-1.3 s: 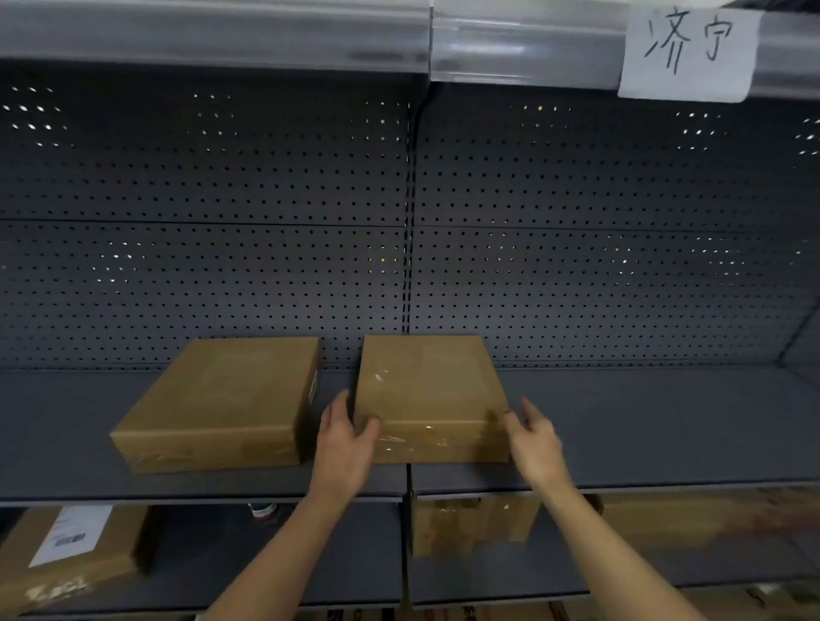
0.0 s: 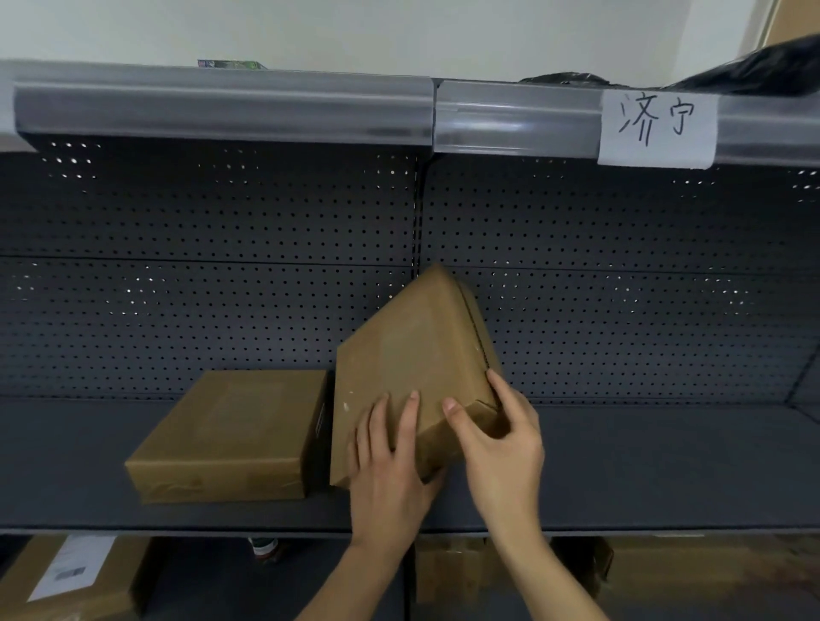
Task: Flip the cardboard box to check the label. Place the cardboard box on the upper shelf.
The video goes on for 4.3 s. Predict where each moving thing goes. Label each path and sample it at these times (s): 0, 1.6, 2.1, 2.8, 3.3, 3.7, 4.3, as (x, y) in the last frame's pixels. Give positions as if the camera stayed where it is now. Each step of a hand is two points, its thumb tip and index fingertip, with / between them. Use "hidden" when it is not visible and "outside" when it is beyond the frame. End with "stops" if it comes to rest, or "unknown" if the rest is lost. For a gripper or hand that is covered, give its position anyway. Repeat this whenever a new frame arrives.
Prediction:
cardboard box labeled 汶上: (413, 374) hidden hidden outside outside outside (17, 31)

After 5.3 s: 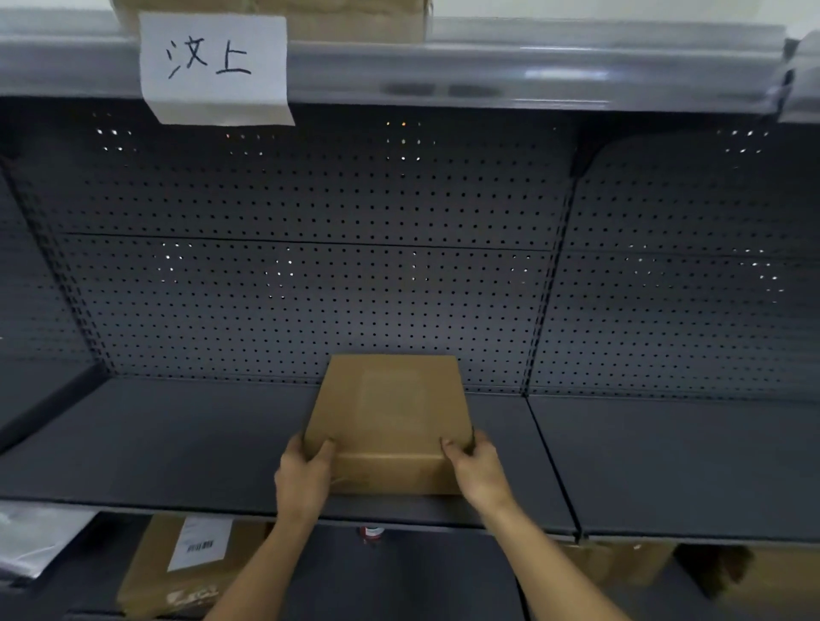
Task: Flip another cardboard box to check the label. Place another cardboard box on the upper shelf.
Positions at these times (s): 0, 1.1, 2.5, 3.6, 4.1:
cardboard box labeled 济宁: (389, 421) (465, 398) (523, 426) outside outside
left hand: (332, 439)/(314, 432) (482, 524)/(489, 424) (429, 472)/(388, 420) (816, 561)/(796, 478) outside
right hand: (443, 441)/(449, 431) (542, 431)/(563, 404) (620, 488)/(617, 430) outside outside

